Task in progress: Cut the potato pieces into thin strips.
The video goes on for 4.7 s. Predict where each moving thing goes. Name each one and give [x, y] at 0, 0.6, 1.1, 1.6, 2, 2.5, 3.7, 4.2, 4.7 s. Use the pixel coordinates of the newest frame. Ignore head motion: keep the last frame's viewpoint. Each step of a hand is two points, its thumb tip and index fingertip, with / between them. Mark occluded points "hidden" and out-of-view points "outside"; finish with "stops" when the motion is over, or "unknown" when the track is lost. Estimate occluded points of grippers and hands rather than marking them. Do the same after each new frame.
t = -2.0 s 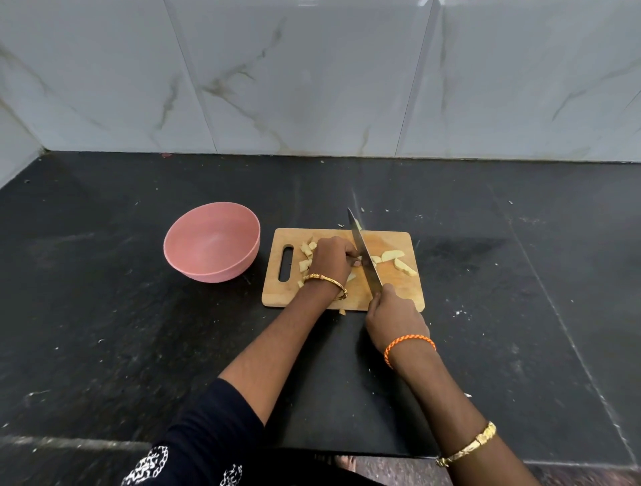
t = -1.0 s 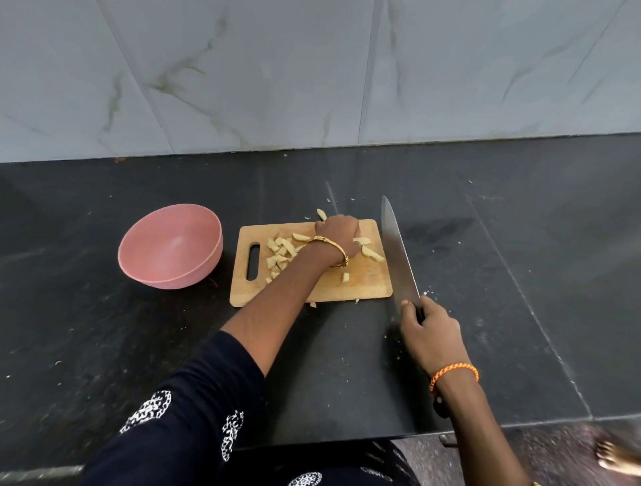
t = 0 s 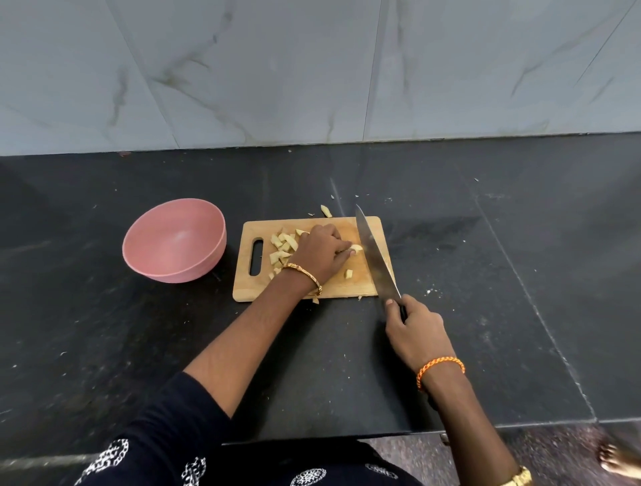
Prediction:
large kitchen knife with black handle: [381, 271] [361, 264] [365, 267] [356, 262] [355, 262] [358, 255] [355, 254] [371, 251] [360, 257]
left hand: [351, 247]/[350, 242] [342, 248]/[340, 237] [342, 251]/[336, 240] [340, 250]/[334, 240] [341, 249]/[335, 240] [336, 245]/[328, 221] [354, 252]/[349, 249] [318, 270]/[309, 257] [316, 255]/[310, 257]
right hand: [391, 297]/[391, 319] [370, 289]/[373, 294] [375, 289]/[377, 305] [366, 285]/[369, 292] [365, 286]/[367, 292] [368, 275]/[369, 291] [363, 276]/[364, 292] [375, 273]/[379, 297] [367, 281]/[368, 306]

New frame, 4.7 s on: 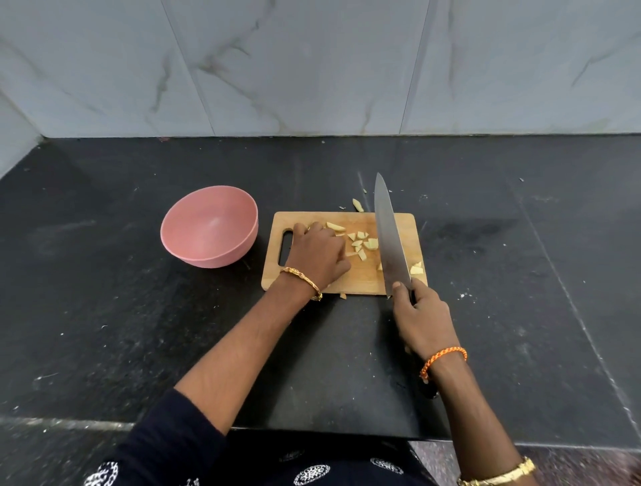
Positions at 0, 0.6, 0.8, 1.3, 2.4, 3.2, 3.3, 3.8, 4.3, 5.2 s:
large kitchen knife with black handle: [393, 255] [403, 259] [402, 257] [410, 256] [407, 262] [402, 266] [398, 269] [372, 264] [388, 273] [372, 273]
left hand: [346, 250]/[339, 252] [335, 223]/[336, 219] [334, 220]/[331, 224] [365, 276]/[368, 273] [364, 262]/[367, 251] [359, 269]/[362, 270] [359, 270]/[362, 273] [355, 269]/[361, 267] [354, 269]/[353, 262] [348, 266]/[350, 257]
right hand: [399, 280]/[398, 306] [407, 284]/[401, 305] [406, 280]/[401, 302] [413, 282]/[412, 307] [412, 286]/[413, 312] [405, 292]/[407, 316] [404, 294]/[401, 315] [383, 290]/[386, 305] [401, 301]/[397, 318] [386, 299]/[383, 317]

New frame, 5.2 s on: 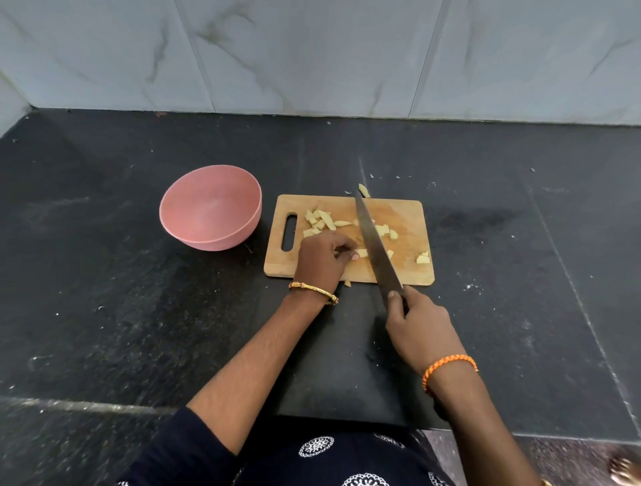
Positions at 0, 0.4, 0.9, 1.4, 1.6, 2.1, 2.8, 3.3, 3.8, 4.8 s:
large kitchen knife with black handle: [380, 261] [370, 250] [364, 257] [379, 251] [381, 246] [385, 240] [374, 228] [372, 236] [381, 237] [375, 249]
left hand: [354, 253]/[355, 244] [351, 255]/[340, 205] [352, 253]/[336, 202] [334, 230]/[337, 203] [319, 219]/[338, 213] [357, 215]/[353, 216] [352, 209]/[353, 209] [352, 208]/[353, 210] [341, 210]/[346, 208] [331, 199]/[335, 198]
right hand: [393, 288]/[389, 306] [381, 278]/[380, 298] [375, 279]/[377, 295] [391, 277]/[388, 291] [392, 274]/[389, 292] [394, 268]/[391, 286] [386, 251]/[382, 265] [382, 254]/[381, 268] [397, 257]/[393, 274] [393, 268]/[390, 280]

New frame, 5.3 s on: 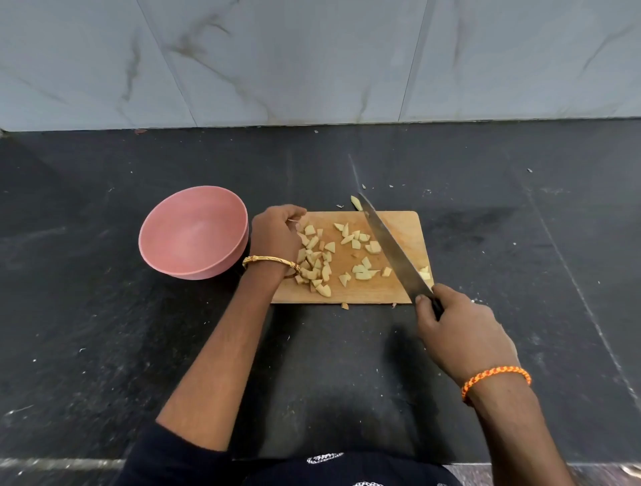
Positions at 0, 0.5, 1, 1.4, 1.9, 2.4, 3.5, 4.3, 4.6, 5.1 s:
large kitchen knife with black handle: [403, 268] [389, 274] [405, 272] [433, 274] [427, 300] [384, 280] [392, 295] [432, 281] [428, 273] [407, 268]
thin potato strip: [357, 203] [357, 203] [357, 203] [365, 204] [316, 215] [297, 264] [283, 262] [386, 243] [388, 243] [382, 241]
left hand: [291, 222]/[301, 206] [288, 254]/[297, 236] [336, 203]/[356, 194] [358, 199]/[364, 200] [315, 217]/[317, 216] [298, 267]/[296, 260] [282, 267]/[281, 261] [384, 234]/[384, 229] [383, 236]/[382, 231] [377, 236]/[380, 233]
right hand: [418, 291]/[416, 305] [407, 297]/[406, 306] [423, 305]/[421, 318] [447, 309]/[447, 330] [449, 341]/[451, 355] [399, 317]/[407, 321] [403, 335]/[406, 335] [439, 316]/[430, 326] [437, 309]/[427, 315] [422, 299]/[417, 305]

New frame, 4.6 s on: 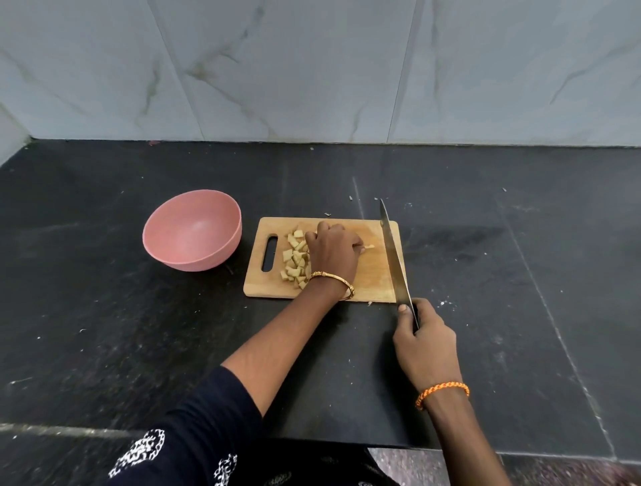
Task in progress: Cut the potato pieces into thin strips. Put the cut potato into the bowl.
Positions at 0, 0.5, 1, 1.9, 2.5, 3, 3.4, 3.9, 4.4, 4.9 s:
large kitchen knife with black handle: [398, 272] [380, 267] [386, 274] [369, 270] [389, 281] [358, 283] [353, 286] [362, 292] [387, 274] [429, 253]
left hand: [362, 240]/[363, 237] [358, 240]/[361, 238] [353, 242]/[354, 238] [351, 238]/[352, 241] [324, 229]/[325, 229] [265, 255]/[269, 238] [283, 230]/[277, 217] [319, 220]/[308, 204] [318, 253]/[321, 239] [279, 244]/[285, 224]
right hand: [404, 303]/[396, 310] [391, 295]/[388, 302] [399, 302]/[393, 298] [378, 295]/[375, 300] [402, 312]/[398, 304] [375, 310]/[372, 293] [370, 312]/[365, 292] [376, 355]/[381, 316] [392, 320]/[404, 302] [434, 278]/[445, 271]

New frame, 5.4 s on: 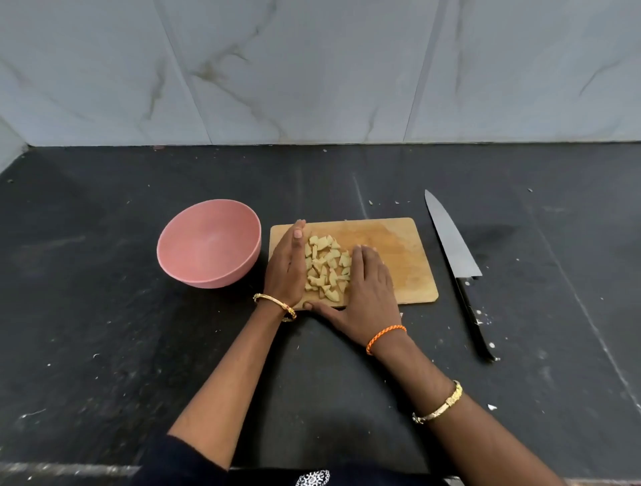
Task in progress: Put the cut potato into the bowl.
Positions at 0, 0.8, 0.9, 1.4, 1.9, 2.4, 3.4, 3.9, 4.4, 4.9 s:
pile of cut potato pieces: [327, 267] [315, 263] [316, 263] [336, 256] [347, 262] [330, 260] [350, 221] [211, 238] [219, 261] [219, 261]
left hand: [299, 229]/[306, 219] [312, 233]/[299, 212] [315, 233]/[304, 214] [301, 227]/[313, 221] [324, 214]/[338, 215] [289, 216]/[318, 220] [323, 204]/[343, 197] [181, 231]/[190, 223] [206, 207]/[211, 200] [284, 210]/[280, 204]
right hand: [306, 302]/[356, 243] [301, 272]/[296, 245] [302, 271]/[298, 246] [326, 249]/[330, 252] [329, 283]/[346, 226] [317, 263]/[322, 248] [333, 193]/[337, 203] [182, 216]/[192, 234] [205, 204]/[207, 207] [361, 215]/[352, 215]

